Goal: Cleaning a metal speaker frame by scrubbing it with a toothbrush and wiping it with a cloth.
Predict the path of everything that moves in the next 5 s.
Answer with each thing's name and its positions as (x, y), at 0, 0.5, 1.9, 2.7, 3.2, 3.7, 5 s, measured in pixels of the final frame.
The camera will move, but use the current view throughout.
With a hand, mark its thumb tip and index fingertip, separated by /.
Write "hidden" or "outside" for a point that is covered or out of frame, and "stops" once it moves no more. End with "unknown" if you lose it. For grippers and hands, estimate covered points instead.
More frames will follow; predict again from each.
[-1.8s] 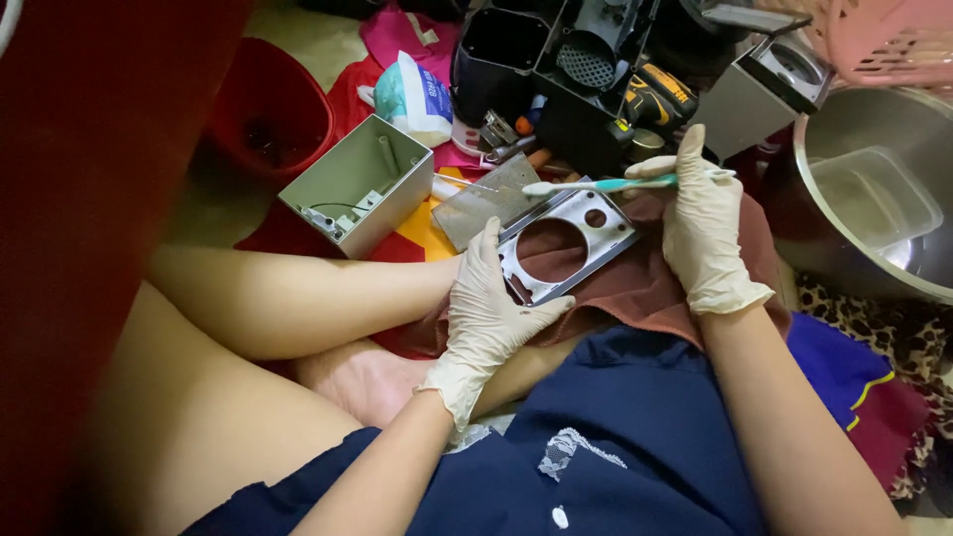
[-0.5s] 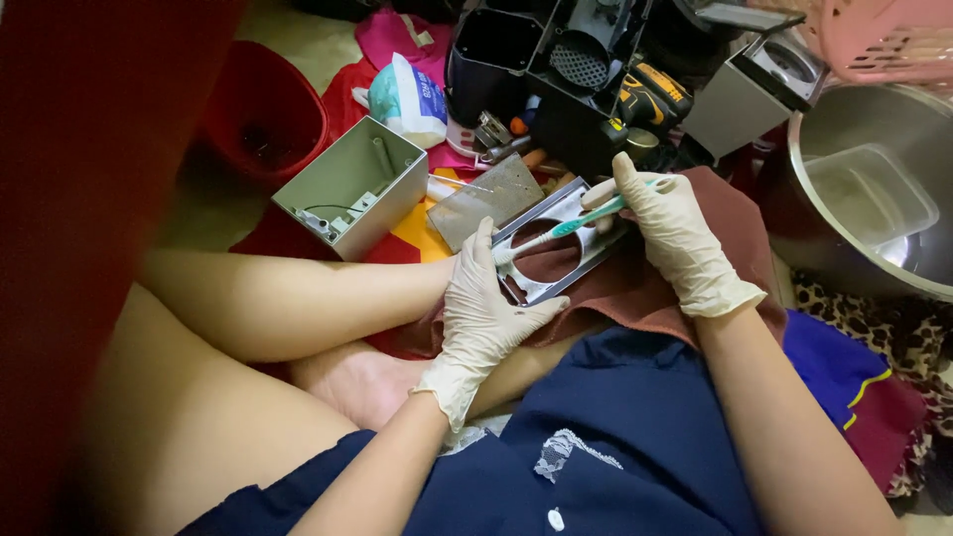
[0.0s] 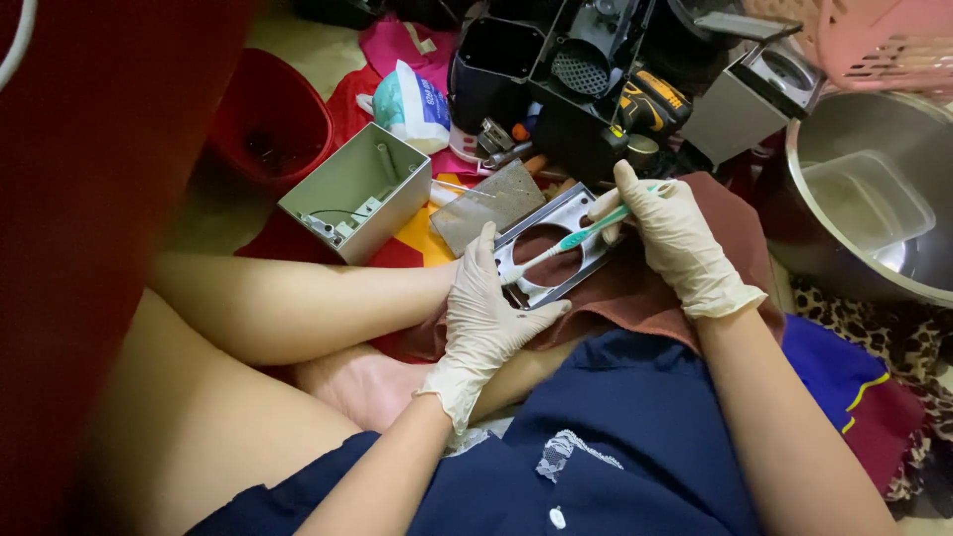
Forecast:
green and white toothbrush: (584, 232) (582, 230) (605, 241) (584, 227) (584, 222) (600, 245) (579, 218)
right hand: (617, 161)/(591, 210) (622, 157)/(599, 205) (611, 163)/(615, 205) (613, 157)/(615, 193) (614, 160)/(618, 194) (609, 172)/(615, 208) (614, 150)/(612, 193)

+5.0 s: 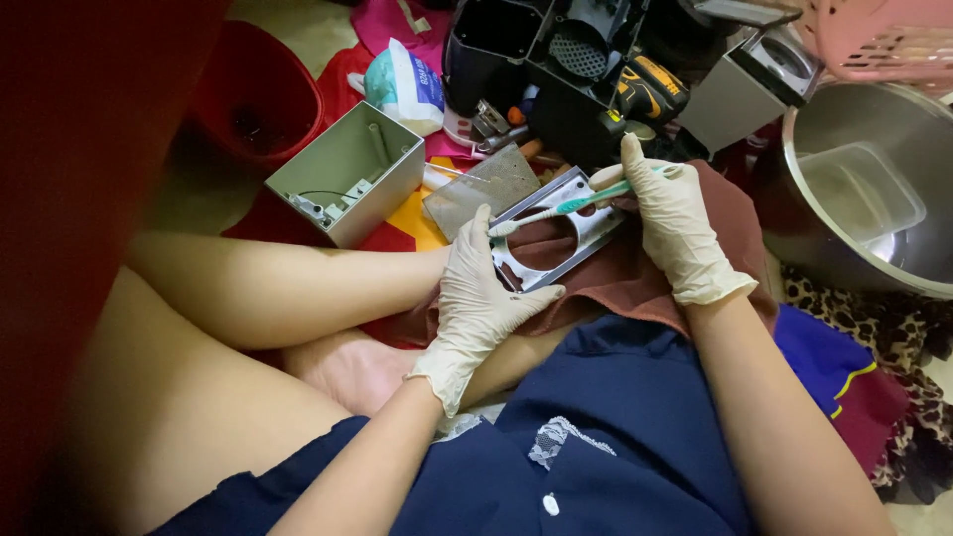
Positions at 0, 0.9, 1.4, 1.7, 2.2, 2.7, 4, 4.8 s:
green and white toothbrush: (578, 204) (583, 191) (581, 221) (583, 185) (585, 222) (574, 202) (571, 216) (572, 220)
left hand: (555, 293)/(487, 208) (527, 276)/(474, 189) (537, 284)/(487, 198) (548, 290)/(488, 197) (542, 286)/(484, 198) (537, 293)/(488, 204) (541, 292)/(478, 199) (540, 291)/(479, 199)
right hand: (616, 134)/(612, 179) (636, 131)/(612, 167) (612, 133)/(601, 174) (631, 129)/(610, 168) (609, 135)/(602, 181) (604, 154)/(595, 181) (597, 156)/(590, 189) (611, 157)/(596, 193)

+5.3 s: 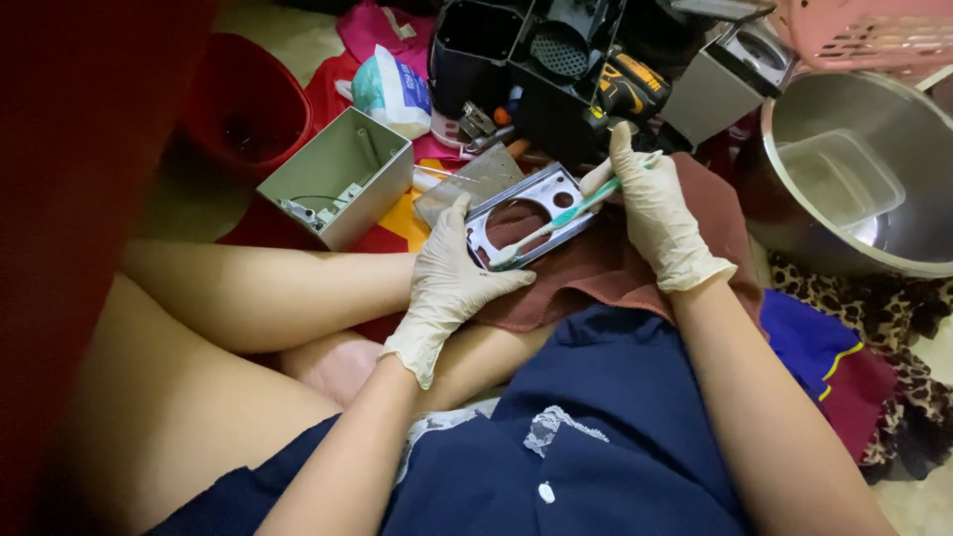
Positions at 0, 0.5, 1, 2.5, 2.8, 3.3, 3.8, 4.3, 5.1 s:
green and white toothbrush: (575, 211) (595, 207) (604, 202) (572, 212) (563, 203) (562, 210) (565, 183) (620, 163) (666, 129)
left hand: (528, 284)/(469, 196) (522, 288)/(465, 189) (529, 283)/(463, 190) (526, 284)/(470, 193) (530, 279)/(470, 192) (527, 279)/(469, 194) (533, 287)/(476, 201) (535, 285)/(475, 209) (529, 276)/(482, 210)
right hand: (610, 120)/(601, 180) (642, 118)/(612, 173) (658, 112)/(625, 165) (595, 134)/(583, 186) (589, 132)/(580, 173) (585, 142)/(580, 181) (598, 138)/(590, 161) (687, 108)/(635, 142) (734, 62)/(685, 112)

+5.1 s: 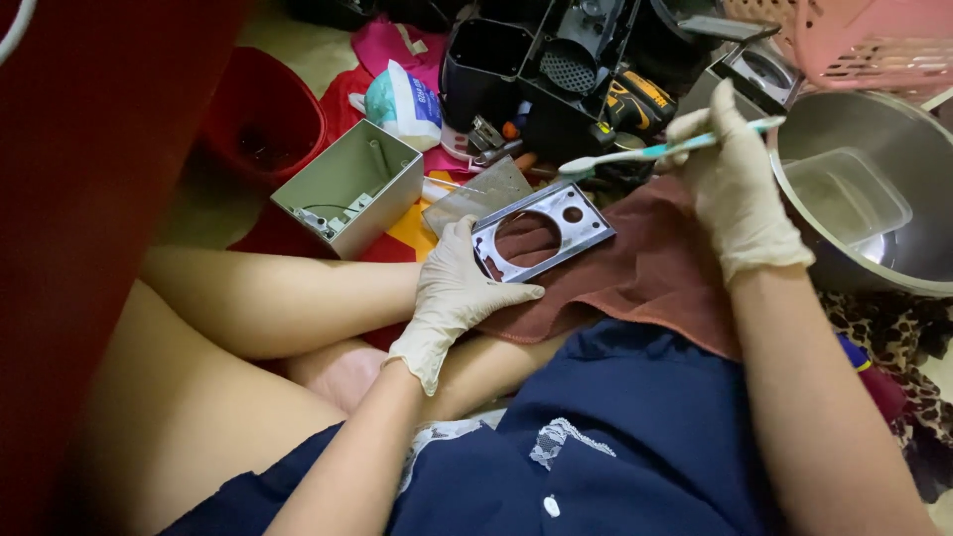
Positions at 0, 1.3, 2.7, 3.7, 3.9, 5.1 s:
green and white toothbrush: (670, 149) (649, 164) (646, 169) (648, 165) (647, 167) (641, 187)
right hand: (736, 84)/(688, 133) (649, 136)/(639, 136) (675, 103)/(636, 127) (695, 97)/(642, 125) (693, 100)/(641, 128) (654, 121)/(626, 146)

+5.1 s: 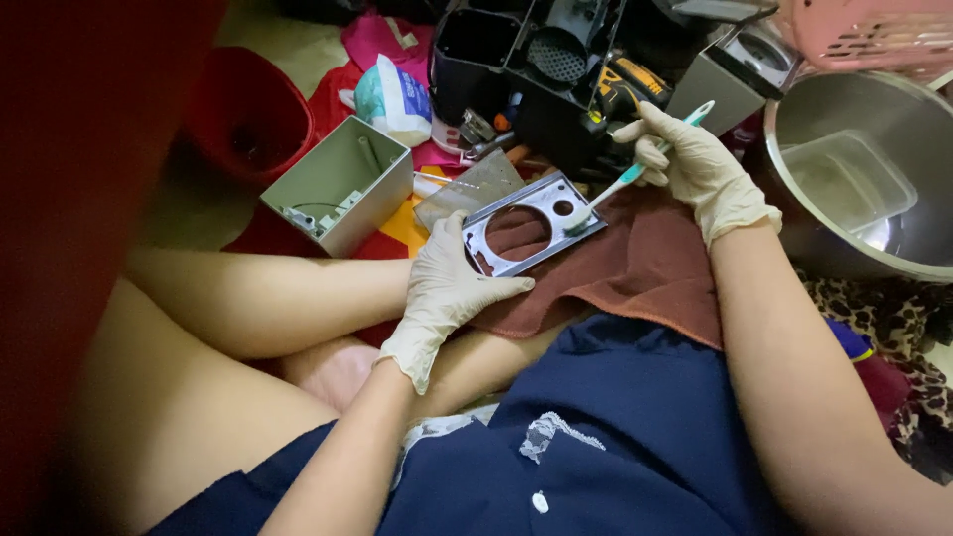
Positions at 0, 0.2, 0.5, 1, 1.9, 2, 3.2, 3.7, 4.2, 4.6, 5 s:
green and white toothbrush: (637, 170) (641, 167) (613, 186) (648, 159) (635, 154) (643, 155) (647, 165) (652, 148) (642, 156) (631, 151) (632, 159)
right hand: (649, 101)/(622, 128) (653, 102)/(627, 130) (619, 139)/(600, 157) (663, 102)/(643, 117) (648, 96)/(624, 112) (659, 97)/(637, 114) (656, 97)/(628, 113) (675, 87)/(645, 99) (663, 91)/(634, 107) (658, 89)/(627, 115) (657, 86)/(619, 119)

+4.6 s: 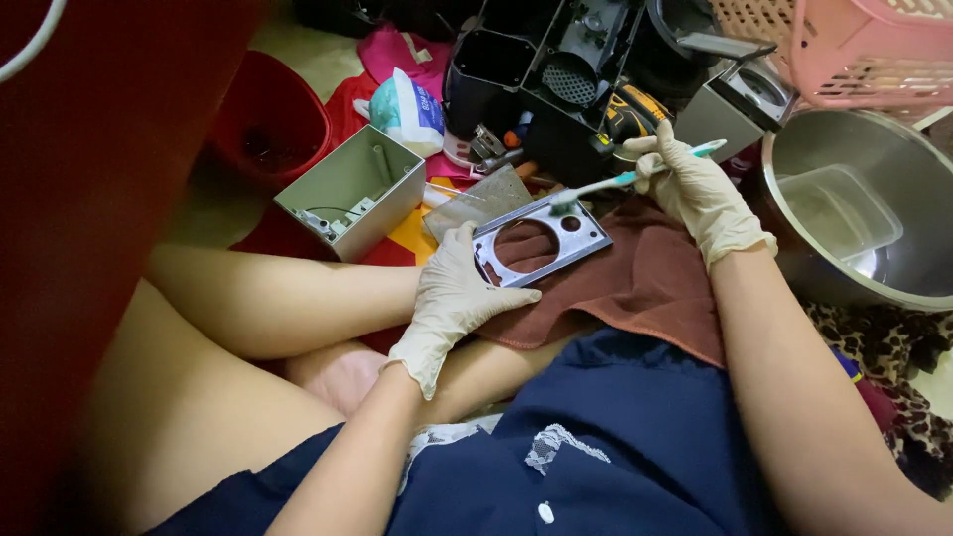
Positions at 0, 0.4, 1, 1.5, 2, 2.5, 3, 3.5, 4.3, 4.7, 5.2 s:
silver metal speaker frame: (539, 241) (537, 240) (537, 243) (537, 241) (539, 243) (528, 230) (554, 269) (556, 271) (526, 273) (505, 276) (506, 276)
green and white toothbrush: (634, 176) (637, 183) (638, 178) (659, 161) (663, 167) (683, 150) (643, 212) (844, 153) (769, 184) stops
brown cloth: (634, 278) (634, 278) (634, 278) (634, 278) (634, 278) (634, 278) (634, 278) (634, 278) (643, 283) (564, 289) (537, 293)
left hand: (538, 304)/(482, 229) (535, 302)/(478, 227) (535, 302)/(477, 228) (545, 317)/(466, 192) (532, 312)/(523, 234) (451, 211)/(519, 263) (479, 235)/(542, 292) (486, 222)/(545, 295) (446, 215)/(526, 221) (446, 229)/(481, 267) (429, 240)/(479, 263)
right hand: (664, 120)/(633, 142) (663, 117)/(625, 145) (673, 115)/(629, 142) (725, 109)/(662, 129) (729, 114)/(666, 130) (758, 112)/(701, 117) (672, 151)/(629, 178) (851, 146)/(867, 145) (704, 250)/(734, 271) (565, 221)/(578, 211) (535, 281)/(532, 280)

